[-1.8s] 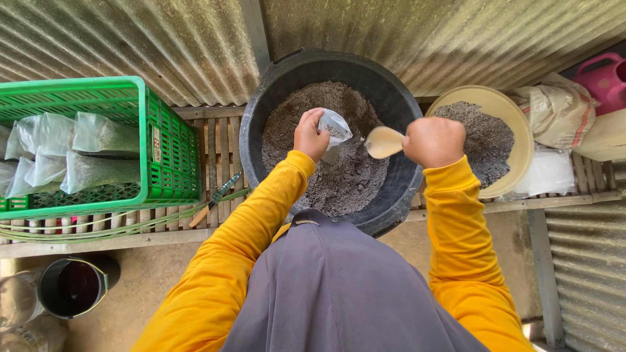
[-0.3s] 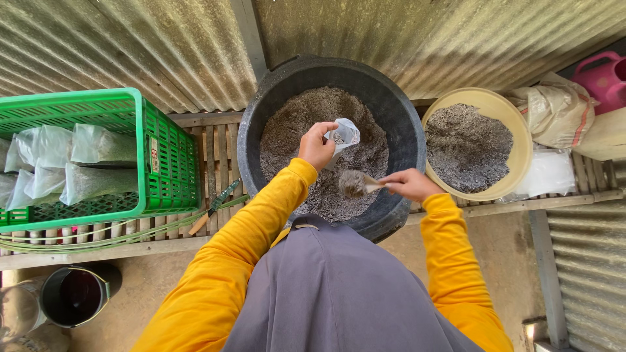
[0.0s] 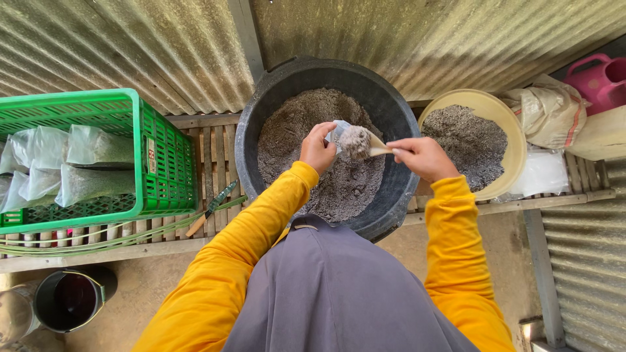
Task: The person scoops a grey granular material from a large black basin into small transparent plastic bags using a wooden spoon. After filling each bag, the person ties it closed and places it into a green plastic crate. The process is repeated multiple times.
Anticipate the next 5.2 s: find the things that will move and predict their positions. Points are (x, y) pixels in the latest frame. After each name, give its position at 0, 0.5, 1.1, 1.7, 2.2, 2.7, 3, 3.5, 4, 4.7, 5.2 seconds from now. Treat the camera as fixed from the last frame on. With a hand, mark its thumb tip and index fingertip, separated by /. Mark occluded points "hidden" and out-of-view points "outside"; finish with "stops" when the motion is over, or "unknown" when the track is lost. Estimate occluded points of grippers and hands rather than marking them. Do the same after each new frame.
wooden spoon: (370, 146) (376, 141) (385, 136) (349, 205) (352, 202) (363, 139) (347, 134) (348, 122) (358, 174) (346, 208) (365, 149)
left hand: (332, 142)/(336, 125) (333, 143)/(336, 123) (321, 139)/(323, 118) (320, 138)/(321, 117) (322, 139)/(324, 119) (328, 141)/(332, 120) (327, 140)/(329, 120) (324, 138)/(326, 118) (323, 138)/(325, 117) (320, 141)/(322, 121) (326, 141)/(330, 121)
right hand: (394, 153)/(388, 146) (352, 139)/(355, 140) (406, 132)/(409, 134) (362, 206)/(355, 200) (367, 202)/(361, 198) (383, 146)/(377, 140) (362, 139)/(364, 139) (368, 128)/(371, 130) (372, 175)/(370, 175) (360, 209)/(352, 203) (385, 161)/(377, 151)

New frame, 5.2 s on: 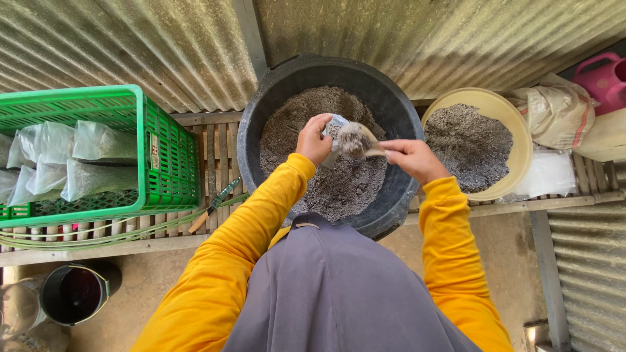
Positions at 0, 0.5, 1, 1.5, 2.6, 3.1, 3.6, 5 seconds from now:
wooden spoon: (367, 144) (342, 125) (358, 123) (341, 105) (344, 186) (351, 198) (363, 145) (361, 191)
left hand: (327, 136)/(331, 115) (324, 134)/(325, 112) (325, 135)/(328, 114) (330, 135)/(330, 124) (317, 134)/(319, 117) (316, 130)/(322, 125) (319, 130)/(327, 121) (319, 134)/(324, 130)
right hand: (386, 155)/(378, 146) (357, 149)/(360, 129) (369, 147)/(374, 129) (349, 128)/(356, 115) (357, 189)/(356, 186) (364, 199)/(359, 195) (385, 157)/(378, 149) (350, 143)/(352, 141)

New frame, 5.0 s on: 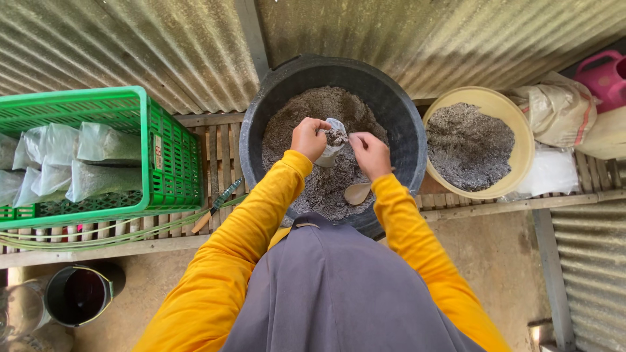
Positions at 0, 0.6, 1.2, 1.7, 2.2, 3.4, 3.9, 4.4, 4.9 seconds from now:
small transparent plastic bag: (333, 140) (338, 144) (340, 145) (342, 140) (346, 131) (339, 139) (342, 141) (343, 135) (345, 145)
left hand: (321, 132)/(327, 127) (324, 143)/(331, 138) (327, 145)/(325, 135) (328, 136)/(330, 133) (334, 134)/(332, 127) (326, 143)/(325, 136) (325, 134)/(323, 133) (335, 139)/(333, 126) (335, 138)/(334, 135)
right hand: (352, 141)/(355, 139) (356, 124)/(360, 126) (364, 129)/(365, 129) (353, 136)/(355, 125) (356, 137)/(361, 129) (348, 138)/(348, 134) (352, 136)/(351, 133) (351, 139)/(349, 130) (356, 137)/(356, 136)

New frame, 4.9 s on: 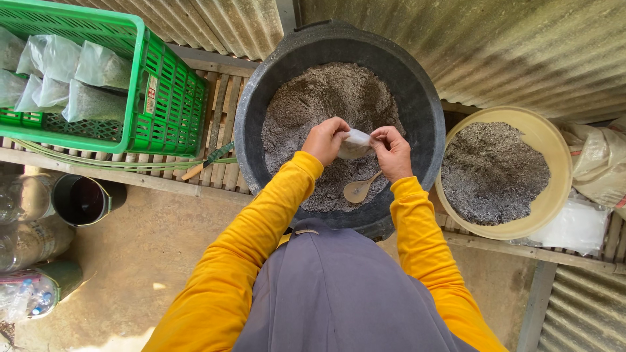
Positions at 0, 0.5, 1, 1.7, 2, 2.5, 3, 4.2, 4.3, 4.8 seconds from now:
small transparent plastic bag: (355, 144) (352, 144) (325, 147) outside outside (41, 112) (74, 116) (17, 94) stops
left hand: (345, 135)/(346, 130) (343, 144)/(346, 136) (323, 138)/(323, 135) outside outside (85, 123)/(88, 120) (102, 128)/(102, 128) (59, 110)/(8, 94) (55, 100)/outside (177, 125)/(135, 90)
right hand: (370, 138)/(370, 137) (367, 148)/(369, 139) (347, 131)/(350, 128) (14, 63)/(23, 69) unknown

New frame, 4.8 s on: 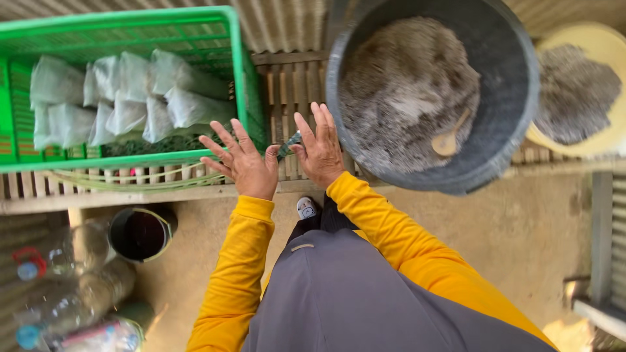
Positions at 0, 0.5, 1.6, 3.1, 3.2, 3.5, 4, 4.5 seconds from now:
left hand: (276, 147)/(233, 121) (408, 187)/(401, 146) (604, 239)/outside outside outside outside outside (603, 112)/(602, 112)
right hand: (291, 145)/(297, 115) (425, 184)/(447, 165) (625, 242)/outside outside outside outside outside outside

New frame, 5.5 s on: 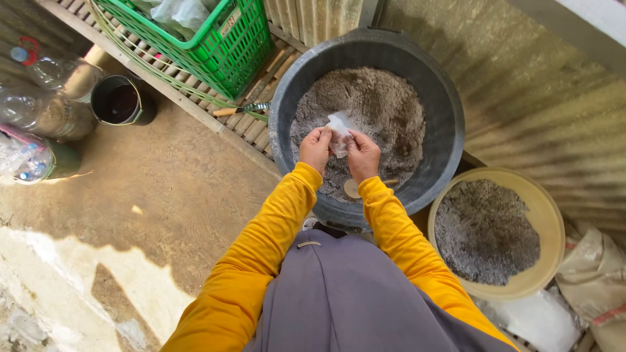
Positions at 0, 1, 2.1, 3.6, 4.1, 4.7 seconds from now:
wooden spoon: (356, 188) (356, 188) (356, 188) (373, 189) (403, 144) (392, 150)
small transparent plastic bag: (340, 132) (349, 132) (346, 124) (337, 122) (332, 121) (351, 118)
left hand: (328, 128)/(335, 132) (344, 132)/(344, 132) (338, 113)/(347, 107) (328, 121)/(332, 111) (322, 120)/(327, 109) (341, 114)/(346, 105)
right hand: (346, 135)/(346, 130) (365, 126)/(361, 130) (347, 130)/(346, 125) (388, 186)/(387, 183) (413, 152)/(413, 158) (400, 164)/(402, 165)

